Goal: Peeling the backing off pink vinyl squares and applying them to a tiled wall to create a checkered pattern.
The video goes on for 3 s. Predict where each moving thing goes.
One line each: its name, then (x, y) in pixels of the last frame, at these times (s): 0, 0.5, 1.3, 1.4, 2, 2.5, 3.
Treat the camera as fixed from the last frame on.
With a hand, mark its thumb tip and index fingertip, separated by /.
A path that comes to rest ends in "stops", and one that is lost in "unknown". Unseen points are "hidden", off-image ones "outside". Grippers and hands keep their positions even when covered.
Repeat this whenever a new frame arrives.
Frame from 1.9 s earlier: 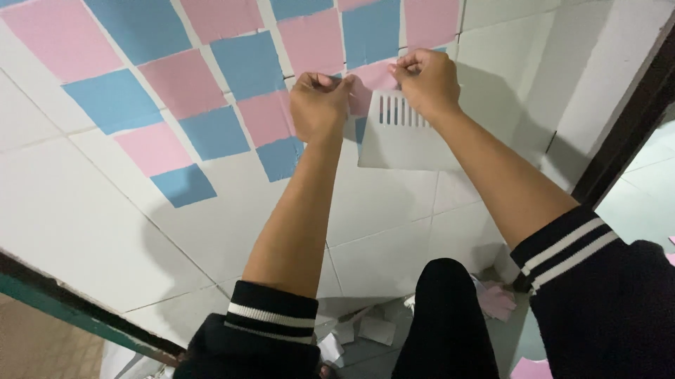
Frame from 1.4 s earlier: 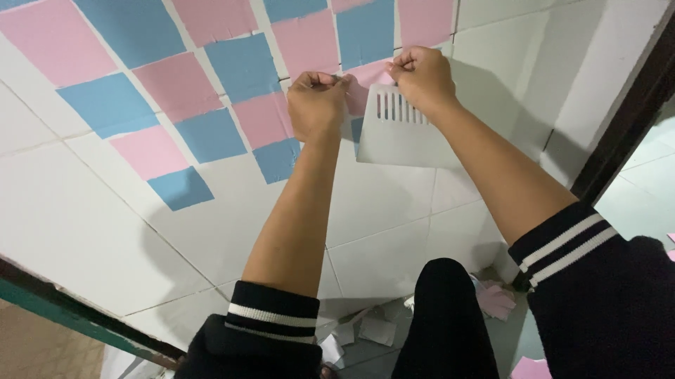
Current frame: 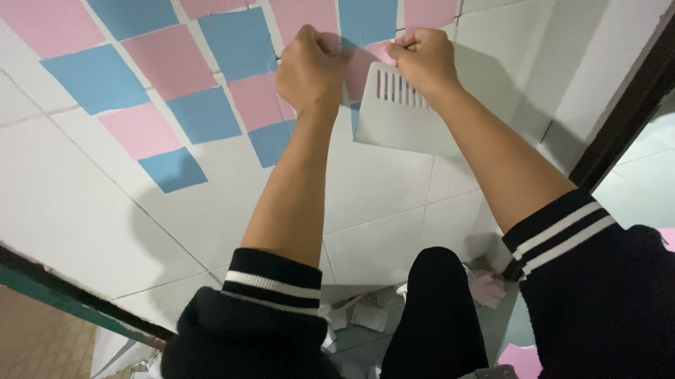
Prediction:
pink vinyl square: (365, 66) (378, 57) (368, 62) (367, 59) (367, 66) (370, 67) (370, 59)
white slotted plastic scraper: (404, 114) (405, 111) (405, 112) (405, 110) (420, 107) (419, 101) (443, 254)
left hand: (336, 57)/(332, 53) (375, 46)/(346, 46) (342, 44)/(335, 41) (327, 44)/(333, 38) (360, 76)/(339, 58) (356, 73)/(358, 71) (369, 87)/(350, 60)
right hand: (391, 47)/(391, 55) (388, 45)/(390, 51) (383, 42)/(392, 51) (384, 42)/(392, 50) (382, 46)/(389, 50) (387, 44)/(397, 58) (449, 189)/(455, 199)

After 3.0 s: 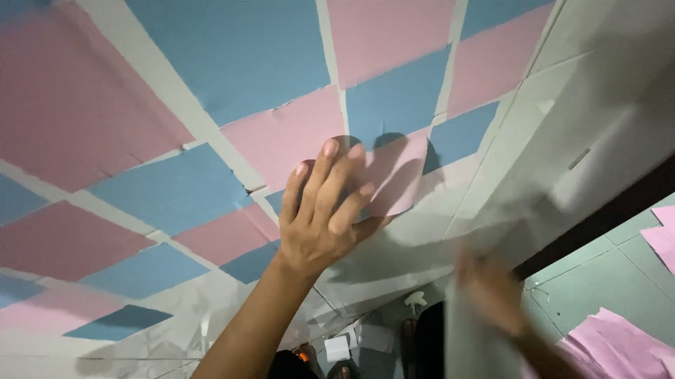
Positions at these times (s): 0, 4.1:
left hand: (394, 212)/(366, 187) (396, 203)/(351, 200)

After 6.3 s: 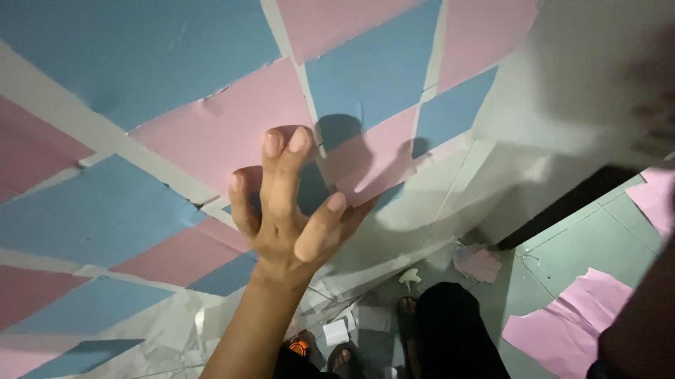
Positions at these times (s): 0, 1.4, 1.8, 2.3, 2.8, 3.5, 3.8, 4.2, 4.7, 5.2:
pink vinyl square: (370, 158) (372, 156) (371, 158) (358, 168) (359, 185) (371, 158) (364, 150) stops
white slotted plastic scraper: hidden (553, 98) (548, 89) (533, 84) (510, 70) (473, 176) (425, 189) (420, 208) stops
left hand: (397, 164)/(333, 196) (402, 146)/(332, 196) (399, 154)/(333, 197) (392, 168)/(334, 198) (383, 168)/(342, 189) (330, 194)/(339, 192) (330, 176)/(330, 201) (340, 169)/(337, 202) (339, 150)/(327, 205) (341, 154)/(333, 203)

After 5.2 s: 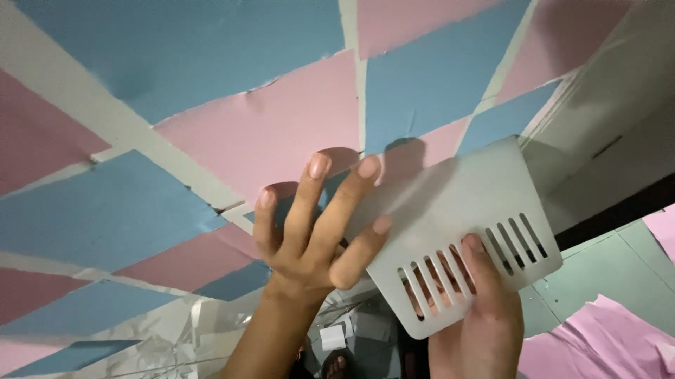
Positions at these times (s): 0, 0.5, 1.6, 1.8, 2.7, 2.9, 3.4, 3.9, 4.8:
white slotted plastic scraper: (457, 232) (453, 241) (466, 234) (465, 235) (450, 227) (455, 228) (455, 228) (456, 230) (450, 208)
left hand: (377, 161)/(377, 219) (368, 178)/(372, 210) (368, 190)/(375, 207) (376, 197)/(370, 213) (374, 182)/(371, 202) (367, 182)/(370, 201) (358, 190)/(371, 198) (369, 202)/(382, 202) (364, 253)/(372, 208)
right hand: (471, 242)/(469, 210) (475, 246)/(491, 214) (474, 247)/(504, 210) (473, 247)/(499, 209) (462, 241)/(452, 216) (464, 239)/(458, 223) (464, 235)/(459, 221) (466, 240)/(461, 223) (468, 249)/(476, 255)

